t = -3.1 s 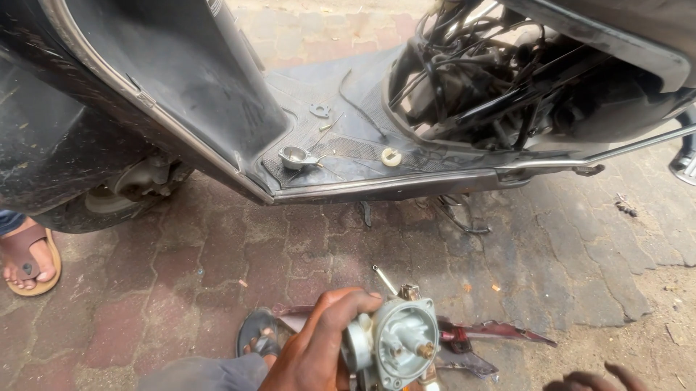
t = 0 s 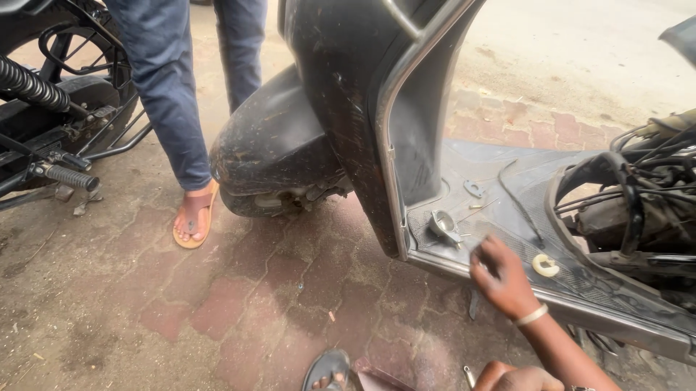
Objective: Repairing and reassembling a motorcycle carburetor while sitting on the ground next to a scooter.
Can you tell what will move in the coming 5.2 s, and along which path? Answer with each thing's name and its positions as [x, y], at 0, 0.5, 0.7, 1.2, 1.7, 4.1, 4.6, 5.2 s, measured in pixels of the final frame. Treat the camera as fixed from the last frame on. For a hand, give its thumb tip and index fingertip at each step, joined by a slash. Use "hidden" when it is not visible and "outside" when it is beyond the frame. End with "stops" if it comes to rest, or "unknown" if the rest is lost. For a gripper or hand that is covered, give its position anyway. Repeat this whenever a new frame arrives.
white plastic carburetor float: [545, 265] [545, 265] [545, 265] hidden hidden [572, 267] [568, 254] outside

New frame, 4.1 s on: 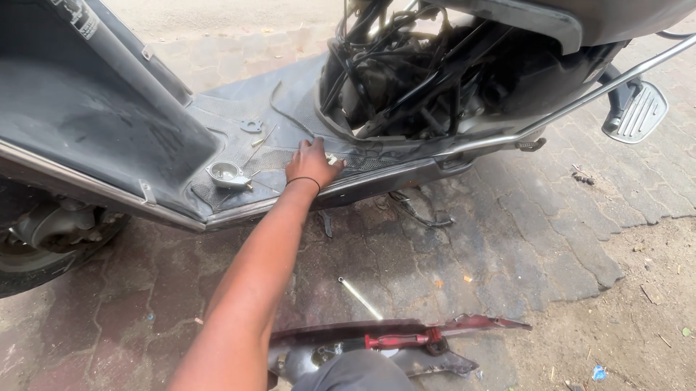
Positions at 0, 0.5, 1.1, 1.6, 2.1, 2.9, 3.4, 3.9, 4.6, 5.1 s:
white plastic carburetor float: [332, 160] [331, 150] outside outside outside outside outside outside outside outside
left hand: [343, 163]/[321, 142] [340, 156]/[321, 142] [341, 377]/[356, 303] outside outside outside outside outside outside outside

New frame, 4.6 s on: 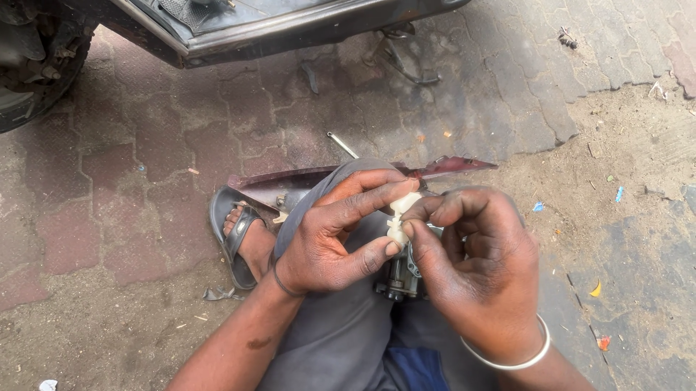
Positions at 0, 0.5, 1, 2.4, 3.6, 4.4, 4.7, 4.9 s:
white plastic carburetor float: [400, 218] [404, 226] [405, 228] [406, 223] [376, 222] stops
left hand: [395, 250]/[406, 193] [395, 260]/[407, 201] [396, 261]/[410, 203] [396, 255]/[416, 194] [365, 247]/[371, 190] stops
right hand: [413, 230]/[437, 215] [424, 239]/[451, 232] [425, 240]/[452, 239] [423, 237]/[447, 234] [519, 233]/[526, 222] unknown

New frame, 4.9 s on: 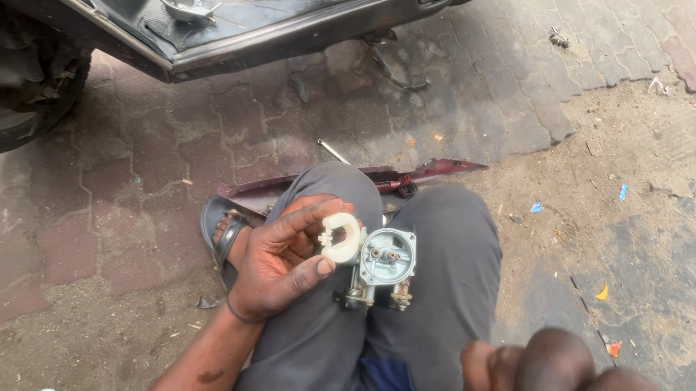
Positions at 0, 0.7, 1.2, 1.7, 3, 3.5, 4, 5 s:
white plastic carburetor float: [340, 238] [329, 237] [312, 230] [306, 216] [347, 219] [348, 211] [354, 220] [261, 258]
left hand: [327, 264]/[336, 207] [326, 267]/[319, 206] [307, 257]/[299, 199] [312, 237]/[287, 192] [346, 239]/[337, 198] [350, 230]/[340, 188] [359, 235]/[340, 198] unknown
right hand: [587, 376]/[571, 367] [440, 339]/[449, 336] [418, 337]/[429, 335] [395, 319]/[426, 265] unknown

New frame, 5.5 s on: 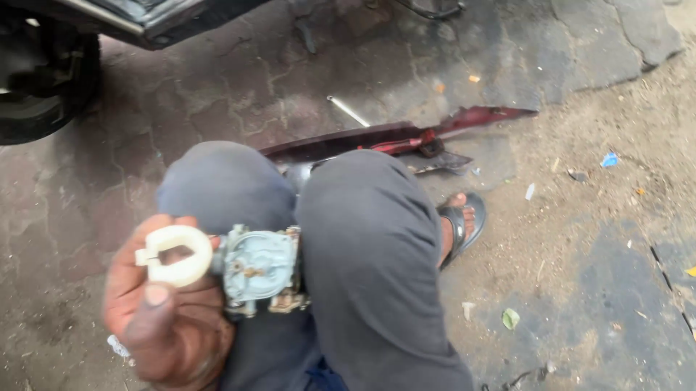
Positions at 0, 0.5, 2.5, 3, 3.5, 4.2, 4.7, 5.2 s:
white plastic carburetor float: [176, 255] [234, 259] [266, 244] [274, 239] [282, 255] [264, 286] [269, 284] [274, 282]
left hand: [162, 286]/[165, 235] [227, 288]/[220, 223] [253, 275]/[258, 208] [262, 269]/[270, 203] [265, 285]/[268, 214] [269, 327]/[250, 261] [271, 320]/[258, 255] [276, 318]/[266, 254]

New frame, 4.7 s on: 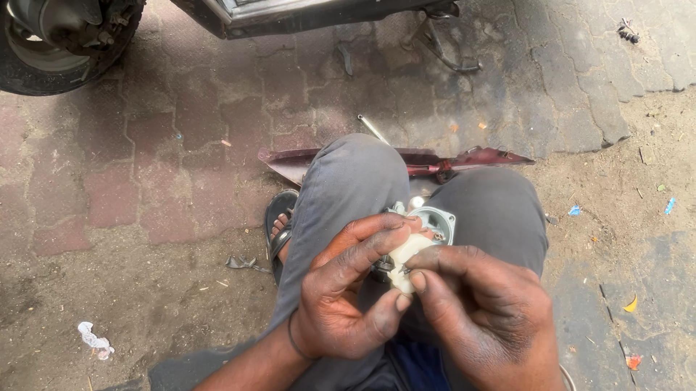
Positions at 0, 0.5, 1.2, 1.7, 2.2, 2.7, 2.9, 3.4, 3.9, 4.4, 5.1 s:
left hand: [403, 295]/[402, 233] [402, 295]/[403, 234] [400, 294]/[404, 235] [400, 293]/[406, 238] [400, 289]/[404, 237] [397, 287]/[401, 236] [398, 289]/[401, 239] [394, 291]/[404, 241] [396, 290]/[408, 238] [395, 290]/[406, 238] [402, 294]/[416, 240]
right hand: [423, 280]/[417, 263] [425, 280]/[422, 261] [422, 279]/[419, 270] [420, 279]/[418, 270] [416, 272]/[415, 265] [413, 272]/[412, 262] [415, 274]/[413, 267] [419, 281]/[414, 275] [416, 277]/[419, 266] [415, 277]/[416, 264] [424, 289]/[430, 272]

